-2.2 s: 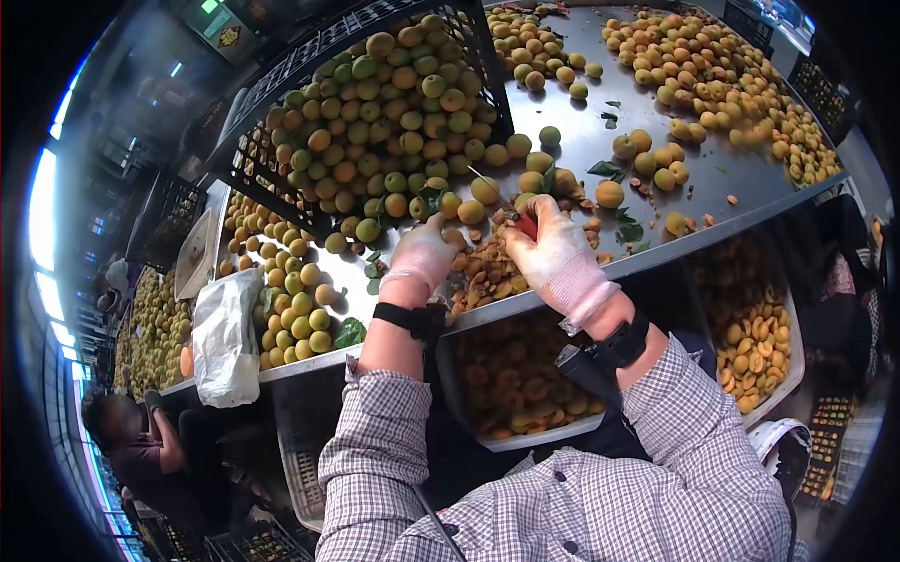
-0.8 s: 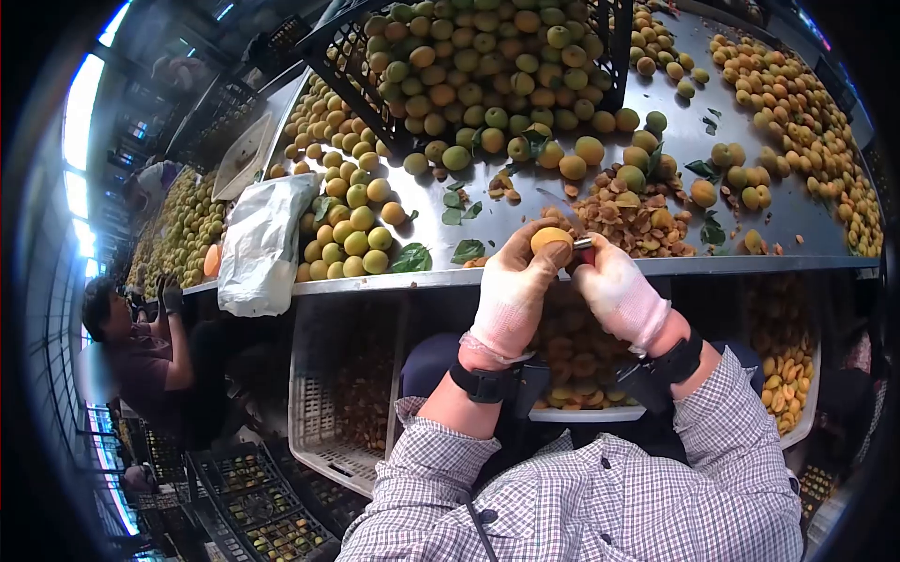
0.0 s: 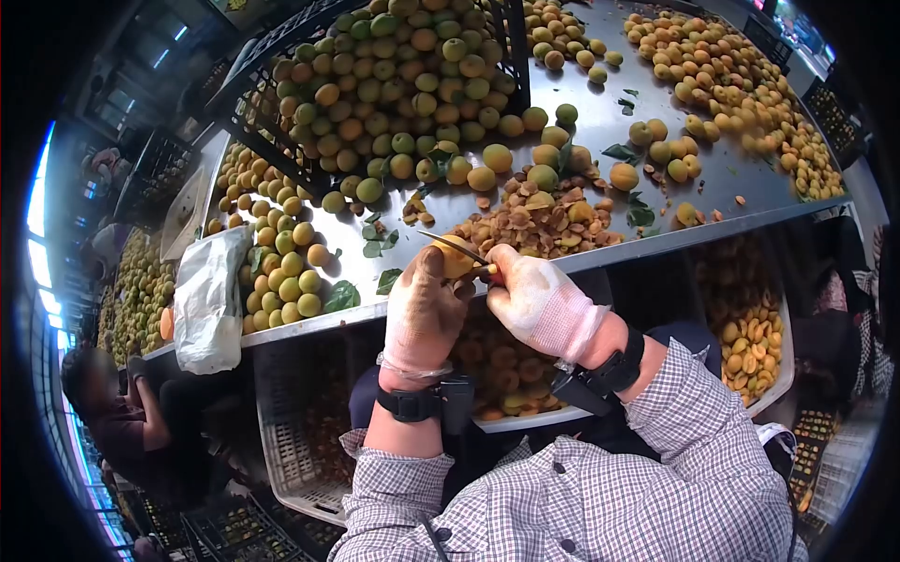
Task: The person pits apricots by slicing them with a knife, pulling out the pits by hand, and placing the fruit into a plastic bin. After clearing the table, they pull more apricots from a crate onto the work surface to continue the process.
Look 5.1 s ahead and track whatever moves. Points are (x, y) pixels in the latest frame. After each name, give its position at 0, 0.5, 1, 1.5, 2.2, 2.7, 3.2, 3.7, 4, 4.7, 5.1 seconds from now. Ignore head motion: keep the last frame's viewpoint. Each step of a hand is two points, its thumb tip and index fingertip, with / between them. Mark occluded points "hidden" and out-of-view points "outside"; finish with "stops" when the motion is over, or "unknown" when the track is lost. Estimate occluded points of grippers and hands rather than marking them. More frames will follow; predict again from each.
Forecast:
curved knife with red handle: (485, 267) (477, 269) (474, 267) (476, 269) (475, 273) (470, 257) (502, 253) (575, 191) (575, 196) (486, 228) (486, 225)
orange-yellow apricot: (451, 257) (441, 256) (443, 251) (442, 255) (425, 255) (458, 272) (464, 302) (482, 300) (503, 304) (468, 264) (468, 286)
left hand: (435, 253)/(461, 242) (427, 256)/(432, 222) (433, 251)/(442, 228) (463, 269)/(439, 237) (397, 250)/(430, 239) (454, 262)/(461, 245) (445, 264)/(469, 275) (450, 260)/(491, 271) (465, 254)/(506, 273) (416, 234)/(476, 240) (428, 251)/(474, 262)
right hand: (496, 286)/(493, 270) (491, 288)/(496, 274) (487, 287)/(492, 270) (493, 286)/(495, 273) (496, 286)/(496, 276) (464, 272)/(475, 252) (481, 278)/(478, 276) (544, 196)/(524, 211) (537, 183)/(533, 219) (462, 269)/(482, 233) (478, 246)/(489, 227)

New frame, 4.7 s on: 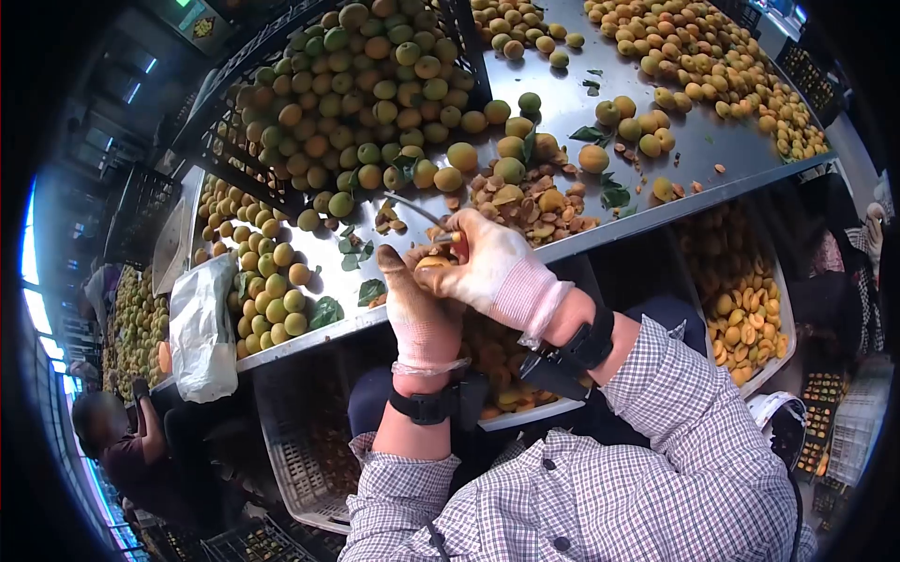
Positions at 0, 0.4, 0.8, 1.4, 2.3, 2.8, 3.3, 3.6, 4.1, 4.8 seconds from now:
curved knife with red handle: (447, 230) (448, 227) (498, 172) (530, 155) (504, 189) (488, 199) (479, 208) (474, 212) (442, 232) (464, 255)
orange-yellow apricot: (433, 268) (437, 290) hidden hidden hidden hidden hidden hidden hidden hidden
yellow apricot: hidden hidden hidden hidden hidden (239, 348) (235, 325) (238, 320) (233, 291) (440, 268)
left hand: (377, 246)/(440, 243) (393, 260)/(442, 266) (524, 337)/(511, 311) (411, 169)/(394, 142) (239, 335)/(237, 333) (235, 342)/(233, 346) (244, 320)/(242, 317) (252, 312)/(246, 314) (226, 302)/(222, 279) (442, 281)/(434, 244)
right hand: (427, 274)/(446, 236) (442, 249)/(452, 228) (492, 186)/(494, 169) (513, 168)/(512, 154) (483, 205)/(478, 193) (467, 213)/(467, 207) (459, 224)/(457, 213) (456, 228)/(453, 215) (435, 250)/(438, 238) (467, 276)/(470, 256)

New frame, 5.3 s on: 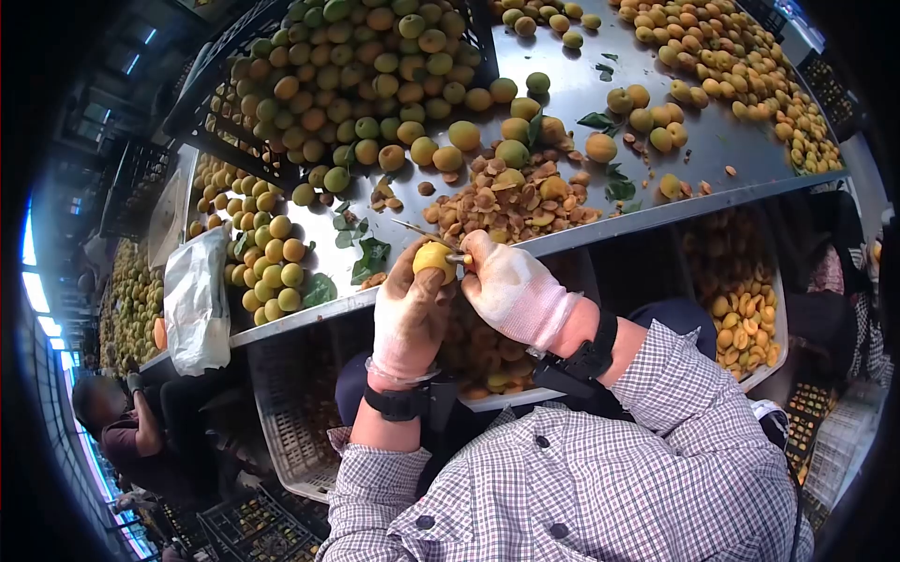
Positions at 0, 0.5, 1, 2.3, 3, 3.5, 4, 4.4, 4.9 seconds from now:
curved knife with red handle: (456, 251) (465, 248) (473, 257) (467, 264) (469, 259) (480, 251) (452, 273) (484, 242) (561, 174)
yellow apricot: (433, 263) (439, 266) (436, 258) (429, 254) (429, 249) (393, 249) (447, 292) (428, 276) (487, 281)
left hand: (431, 273)/(435, 237) (439, 278)/(441, 239) (425, 264)/(441, 235) (437, 256)/(435, 245) (441, 261)/(429, 235) (376, 254)/(381, 226) (430, 264)/(459, 281) (399, 259)/(439, 263) (469, 270)/(495, 275)
right hand: (469, 271)/(468, 249) (471, 273)/(481, 268) (487, 280)/(485, 266) (481, 282)/(487, 267) (484, 280)/(489, 264) (482, 272)/(485, 257) (446, 279)/(454, 262) (469, 260)/(474, 267) (522, 164)/(519, 200)

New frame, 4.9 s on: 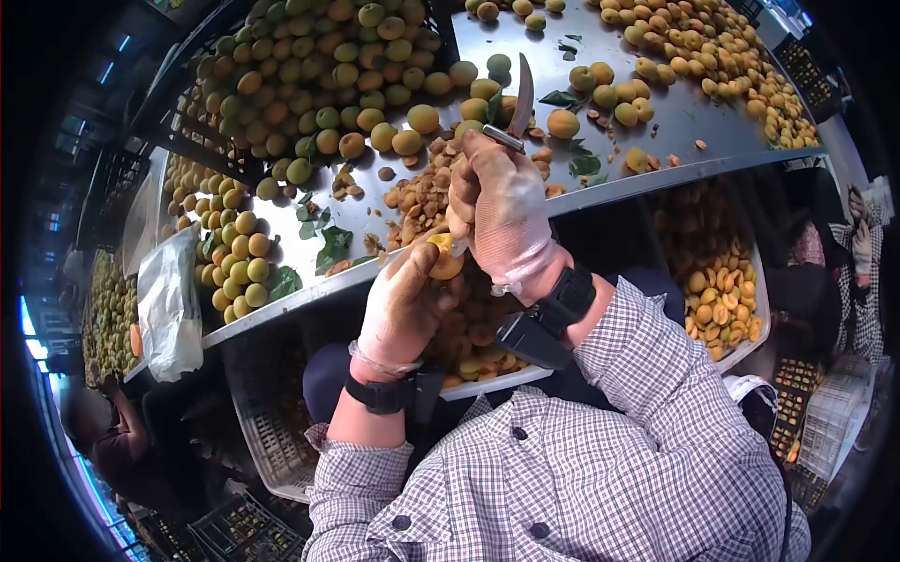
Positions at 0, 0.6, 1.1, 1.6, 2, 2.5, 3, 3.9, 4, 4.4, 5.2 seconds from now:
curved knife with red handle: (512, 139) (520, 136) (521, 143) (485, 171) (523, 151) (514, 142) (526, 138) (451, 138) (453, 138) (456, 144) (433, 148)
yellow apricot: (443, 257) (435, 252) (431, 251) (429, 251) (431, 256) (435, 249) (446, 208) hidden hidden hidden hidden
left hand: (423, 245)/(453, 251) (419, 249)/(444, 237) (433, 276)/(434, 235) (439, 259)/(435, 220) (440, 265)/(425, 225) (450, 267)/(431, 220) (443, 227)/(450, 176) (433, 202)/(442, 206) (437, 203)/(445, 204) (472, 302)/(462, 287) (266, 230)/(257, 226)
right hand: (471, 132)/(469, 168) (476, 128)/(479, 155) (480, 130)/(478, 164) (438, 161)/(434, 181) (486, 139)/(492, 164) (474, 134)/(479, 155) (491, 121)/(496, 139) (433, 157)/(438, 154) (438, 155)/(448, 142) (439, 161)/(442, 151) (420, 167)/(418, 157)

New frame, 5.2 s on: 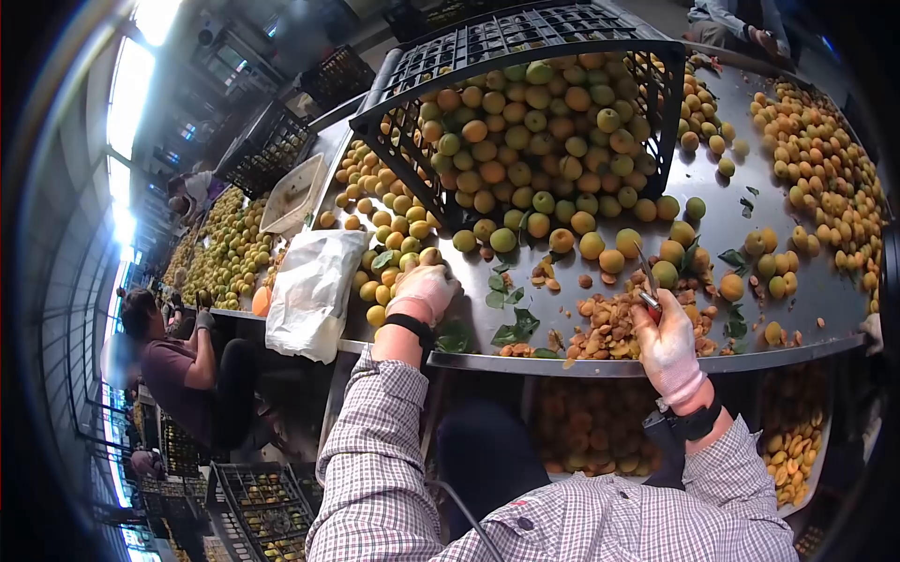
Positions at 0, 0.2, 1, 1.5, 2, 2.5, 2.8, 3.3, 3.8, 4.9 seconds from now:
orange apricot: hidden hidden (437, 264) (457, 282) (480, 302) (486, 316) (490, 324) stops
green apricot: (503, 240) (503, 240) (503, 240) (503, 240) (520, 295) (530, 322) stops
left hand: (457, 282)/(446, 271) (425, 261)/(406, 272) (428, 210)/(418, 221) (496, 130)/(484, 123) (494, 224)/(475, 231) (556, 124)/(541, 115) (526, 191)/(518, 177) (501, 116)/(473, 110) (495, 137)/(488, 123) (510, 164)/(511, 157)
right hand: (640, 310)/(640, 299) (635, 310)/(635, 298) (626, 299)/(631, 287) (630, 298)/(635, 279) (641, 300)/(648, 276) (654, 296)/(662, 274) (648, 297)/(657, 273) (638, 304)/(648, 278) (641, 298)/(650, 275) (640, 311)/(650, 287)

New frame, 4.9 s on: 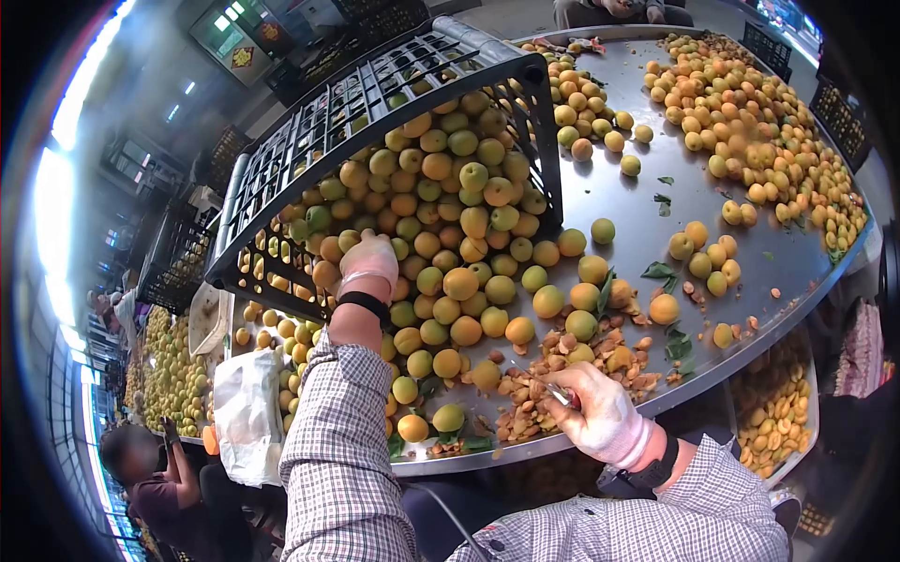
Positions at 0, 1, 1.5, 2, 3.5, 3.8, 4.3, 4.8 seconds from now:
curved knife with red handle: (562, 393) (593, 371) (586, 381) hidden (584, 394) (558, 403) (543, 404) (532, 405)
blemished pale apricot: hidden (488, 365) (536, 415) (783, 444) hidden hidden hidden hidden
left hand: (382, 255)/(384, 243) (494, 384)/(461, 331) (513, 433)/(536, 398) (799, 458)/(779, 414) (357, 366)/(352, 356) (362, 345)/(362, 309) (338, 292)/(327, 269) (346, 330)/(330, 310)
right hand: (549, 404)/(553, 379) (575, 386)/(567, 379) (578, 392)/(572, 388) (625, 410)/(621, 404) (563, 409)/(564, 405) (543, 421)/(546, 406) (533, 423)/(538, 404) (521, 423)/(523, 405)

